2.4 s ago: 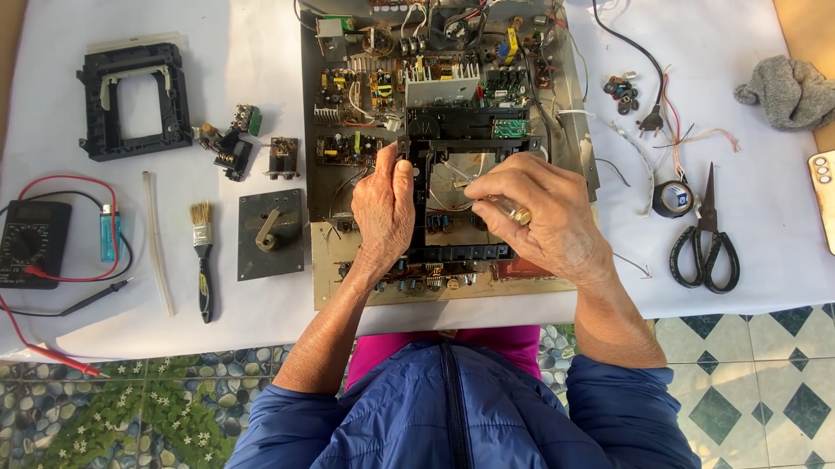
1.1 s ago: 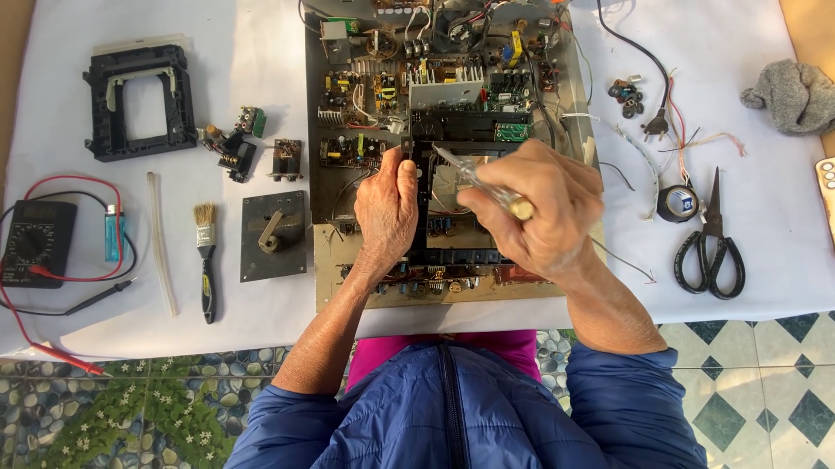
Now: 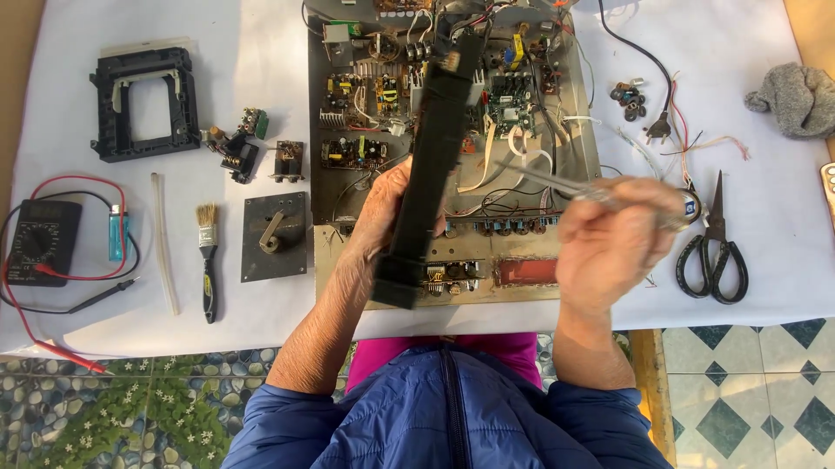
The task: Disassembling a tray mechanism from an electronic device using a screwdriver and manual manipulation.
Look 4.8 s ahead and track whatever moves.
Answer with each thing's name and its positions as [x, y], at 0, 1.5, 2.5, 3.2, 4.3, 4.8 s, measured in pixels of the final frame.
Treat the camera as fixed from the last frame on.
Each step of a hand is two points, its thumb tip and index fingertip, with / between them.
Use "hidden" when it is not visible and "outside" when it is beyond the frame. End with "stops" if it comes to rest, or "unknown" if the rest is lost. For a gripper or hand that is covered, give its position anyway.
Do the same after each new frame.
black plastic tray frame with green circuit board and pulley: [431, 167] [372, 189] [382, 193] [386, 192] [391, 188] [396, 192]
clear-handled screwdriver with brass cap: [594, 194] [507, 210] [519, 208] [519, 211] [531, 216] [533, 212]
left hand: [419, 166]/[446, 173] [427, 188]/[471, 184] [433, 191]/[480, 190] [431, 192]/[478, 191] [441, 198]/[482, 193] [446, 198]/[485, 198]
right hand: [637, 204]/[621, 194] [532, 223]/[525, 208] [547, 213]/[535, 204] [549, 215]/[535, 207] [559, 221]/[545, 211] [568, 217]/[548, 207]

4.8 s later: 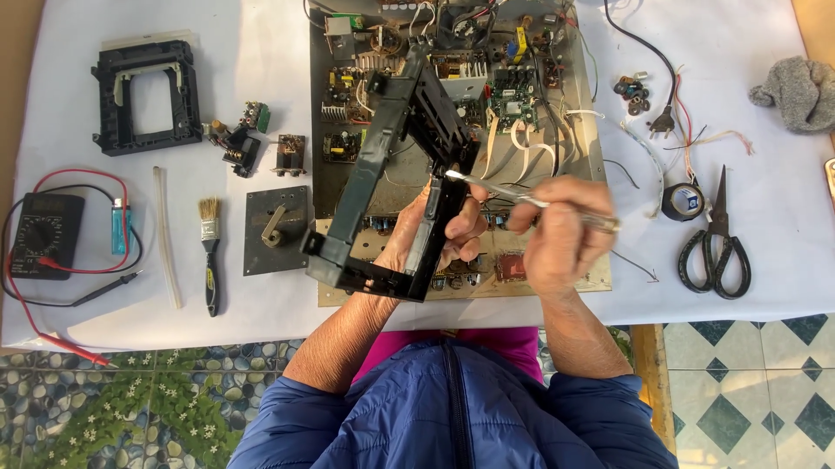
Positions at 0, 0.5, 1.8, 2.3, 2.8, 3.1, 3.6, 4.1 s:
black plastic tray frame with green circuit board and pulley: [397, 182] [417, 177] [505, 206] [516, 208] [510, 210] [510, 221] [500, 223] [503, 220]
clear-handled screwdriver with brass cap: [535, 202] [545, 199] [497, 194] [503, 195] [501, 207] [509, 216] [489, 232] [485, 235]
left hand: [447, 189]/[487, 189] [441, 195]/[484, 182] [438, 178]/[427, 172] [451, 183]/[460, 172] [449, 181]/[444, 192] [457, 196]/[441, 207] [456, 194]/[447, 199] [454, 192]/[440, 196]
right hand: [569, 206]/[549, 197] [578, 202]/[559, 194] [449, 201]/[472, 178] [449, 206]/[481, 190] [461, 200]/[477, 183] [461, 203]/[474, 190] [457, 202]/[468, 190] [455, 200]/[466, 187]

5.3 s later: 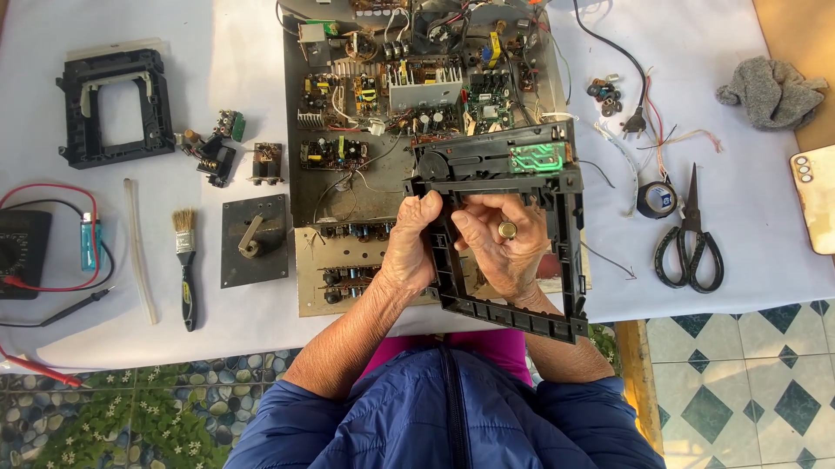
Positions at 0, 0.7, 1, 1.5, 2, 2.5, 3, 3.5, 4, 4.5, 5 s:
black plastic tray frame with green circuit board and pulley: [500, 224] [497, 214] [480, 204] [533, 198] [486, 168] [454, 222] [449, 236] [445, 231] stops
clear-handled screwdriver with brass cap: [504, 228] [497, 232] [592, 229] [584, 303] [631, 304] [680, 305] [632, 278] [568, 245] [553, 229] [545, 233] [542, 233]
left hand: [442, 189]/[435, 205] [433, 190]/[442, 197] [413, 187]/[434, 193] [452, 196]/[468, 154] [467, 227]/[476, 191] [423, 255]/[437, 233] [420, 261]/[429, 236] [415, 251]/[416, 224] [406, 238]/[404, 213] [404, 235]/[403, 209] [402, 230]/[394, 201]
right hand: [452, 215]/[468, 198] [453, 215]/[466, 197] [610, 225]/[529, 234] [510, 331]/[519, 282] [441, 267]/[466, 243] [732, 337]/[665, 288] [714, 308]/[627, 259] [554, 252]/[564, 237] [533, 225]/[545, 216] [524, 225]/[531, 223] [520, 220]/[524, 220]

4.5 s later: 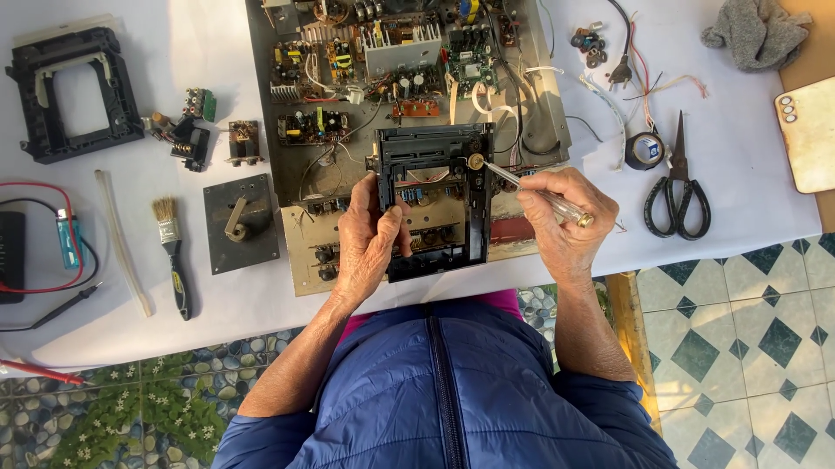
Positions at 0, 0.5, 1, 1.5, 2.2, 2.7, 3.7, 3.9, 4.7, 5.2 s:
black plastic tray frame with green circuit board and pulley: [434, 199] [437, 196] [412, 92] [382, 38] [413, 53] [400, 54] [402, 75] stops
clear-handled screwdriver with brass cap: [538, 193] [534, 193] [527, 98] [541, 41] [534, 49] [519, 51] [492, 38] [490, 40] [489, 45] [485, 33]
left hand: [395, 206]/[391, 179] [392, 201]/[381, 171] [363, 108]/[358, 80] [326, 25]/[363, 41] [369, 25]/[382, 70] [353, 20]/[367, 72] [364, 89]/[346, 91] [365, 91]/[350, 95] [374, 88]/[351, 81] [371, 116]/[354, 116]
right hand: [516, 186]/[522, 184] [512, 181]/[516, 181] [498, 97]/[510, 82] [551, 41]/[537, 22] [537, 47]/[538, 41] [522, 49]/[524, 43] [488, 37]/[489, 30] [484, 40]/[486, 31] [483, 42]/[485, 38] [480, 31]/[482, 28]

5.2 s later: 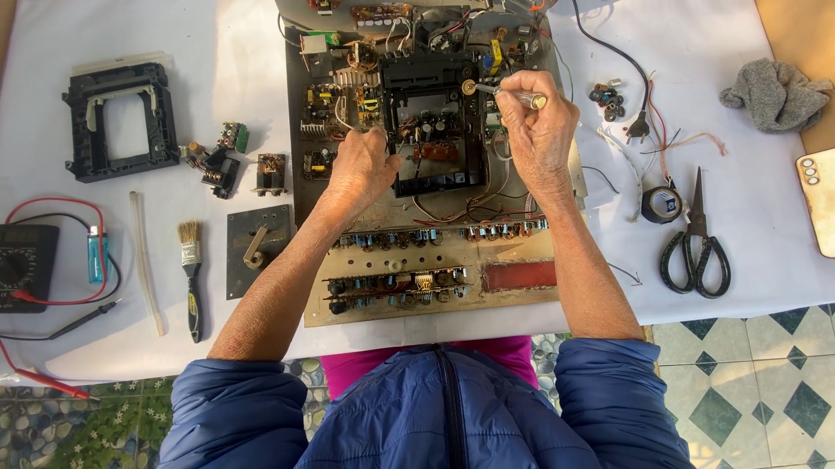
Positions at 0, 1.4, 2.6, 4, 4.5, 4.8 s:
left hand: [394, 158]/[378, 157] [396, 193]/[394, 150] [420, 197]/[394, 170] stops

